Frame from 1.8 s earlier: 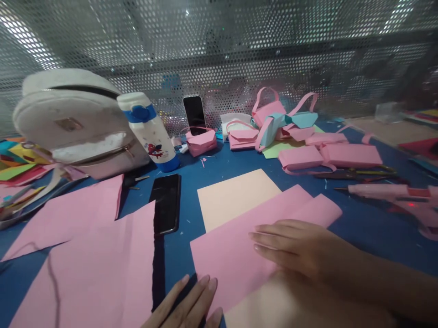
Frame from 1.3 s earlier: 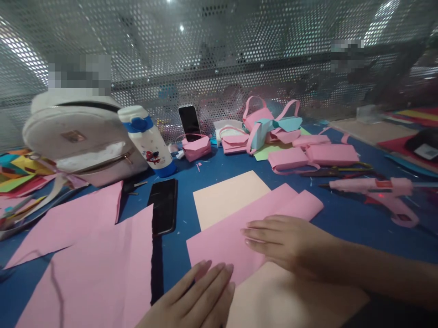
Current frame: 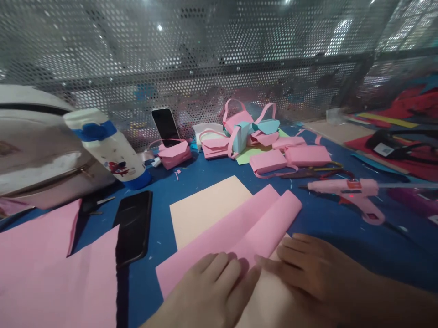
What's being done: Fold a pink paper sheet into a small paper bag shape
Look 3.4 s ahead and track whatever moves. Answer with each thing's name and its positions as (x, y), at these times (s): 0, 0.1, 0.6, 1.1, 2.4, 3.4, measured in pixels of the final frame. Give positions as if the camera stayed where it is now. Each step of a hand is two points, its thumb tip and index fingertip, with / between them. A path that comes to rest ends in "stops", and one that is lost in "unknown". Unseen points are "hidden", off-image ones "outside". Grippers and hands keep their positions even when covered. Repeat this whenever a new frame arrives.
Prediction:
folded pink paper sheet: (236, 241) (236, 240) (235, 240) (236, 239) (232, 269) (238, 262)
left hand: outside/(259, 263) (253, 309)/(258, 262) (251, 303)/(256, 266) (253, 311)/(258, 265) (212, 275)/(207, 242) (188, 295)/(212, 272)
right hand: (282, 280)/(255, 264) (281, 276)/(257, 261) (304, 258)/(278, 243) (329, 241)/(298, 230) (265, 248)/(250, 227) (278, 255)/(246, 253)

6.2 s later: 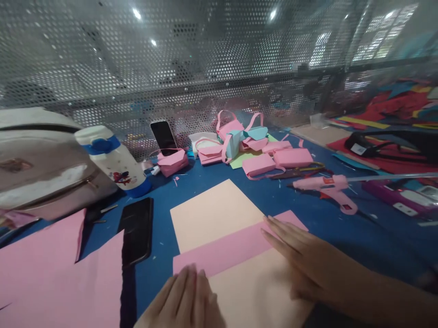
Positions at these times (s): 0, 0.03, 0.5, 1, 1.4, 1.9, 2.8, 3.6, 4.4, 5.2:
folded pink paper sheet: (240, 246) (241, 247) (260, 238) (261, 238) (253, 236) (247, 236) (242, 232) (227, 214) (218, 234) (236, 257)
left hand: (202, 296)/(212, 273) (202, 296)/(212, 273) (252, 255)/(258, 235) (255, 252)/(256, 249) (239, 244)/(240, 250) (237, 246)/(241, 244) (242, 231)/(241, 235) (215, 211)/(213, 217) (203, 223)/(190, 237) (182, 285)/(174, 296)
right hand: (286, 294)/(262, 234) (286, 292)/(263, 234) (282, 250)/(267, 236) (274, 249)/(268, 240) (270, 251)/(265, 241) (269, 243)/(259, 240) (250, 227)/(251, 230) (264, 192)/(266, 194) (256, 205)/(259, 207) (251, 229)/(254, 236)

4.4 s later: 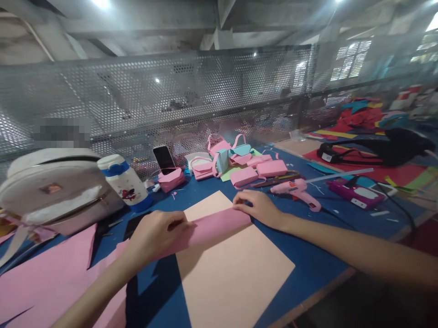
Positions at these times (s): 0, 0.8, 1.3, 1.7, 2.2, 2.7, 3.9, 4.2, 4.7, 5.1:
folded pink paper sheet: (202, 230) (211, 241) (214, 246) (218, 243) (218, 245) (212, 242) (215, 240) (212, 238) (220, 241) (224, 238)
left hand: (190, 221)/(181, 234) (171, 255)/(167, 271) (179, 249)/(177, 268) (181, 245)/(177, 267) (181, 242)/(183, 241) (170, 208)/(169, 223) (212, 265)/(215, 229) (193, 244)/(194, 211) (213, 280)/(220, 236) (227, 289)/(234, 244)
right hand: (231, 206)/(235, 208) (223, 221)/(226, 226) (202, 237)/(201, 240) (198, 238)/(198, 241) (200, 232)/(204, 235) (201, 225)/(210, 228) (226, 233)/(219, 237) (227, 236)/(221, 241) (227, 232)/(210, 222) (227, 235)/(211, 223)

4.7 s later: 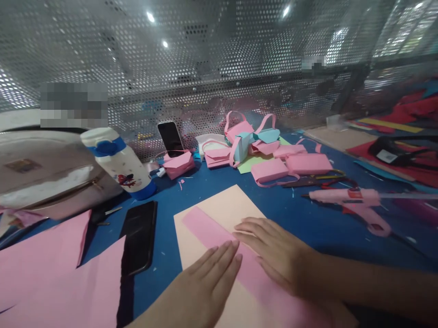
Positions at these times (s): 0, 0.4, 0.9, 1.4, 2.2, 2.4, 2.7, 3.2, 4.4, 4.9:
folded pink paper sheet: (246, 266) (252, 263) (260, 273) (263, 282) (263, 282) (259, 279) (259, 279) (274, 288) (275, 306) (274, 308)
left hand: (234, 321)/(247, 260) outside/(270, 279) outside/(319, 326) outside (247, 298)/(255, 256) (227, 265)/(227, 228) (212, 245)/(208, 214) (270, 318)/(278, 267) outside outside
right hand: (257, 255)/(232, 237) (257, 260)/(233, 236) (263, 257)/(236, 249) (266, 261)/(237, 252) (268, 263)/(242, 227) (267, 264)/(241, 229) (267, 266)/(242, 227) (274, 249)/(249, 210) (283, 279)/(237, 243) (281, 284)/(238, 256)

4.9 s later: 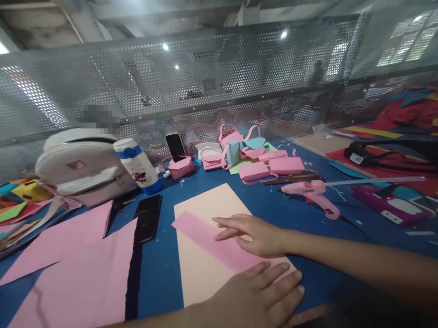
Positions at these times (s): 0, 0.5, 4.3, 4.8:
folded pink paper sheet: (231, 252) (228, 251) (219, 248) (219, 248)
left hand: (286, 325)/(301, 290) (243, 318)/(262, 293) unknown
right hand: (240, 240)/(210, 219) (238, 239)/(209, 222) (228, 254)/(227, 238) (228, 252)/(209, 229)

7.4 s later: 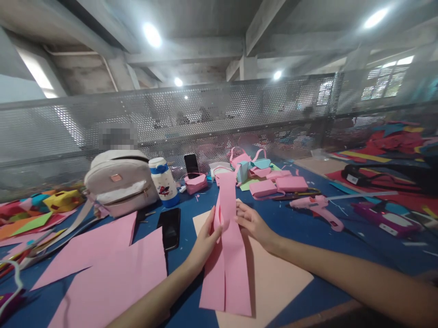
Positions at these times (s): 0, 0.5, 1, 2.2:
folded pink paper sheet: (229, 239) (226, 240) (223, 241) (222, 221)
right hand: (232, 216)/(226, 203) (230, 224)/(221, 211) (228, 233)/(216, 220) (245, 216)/(223, 213)

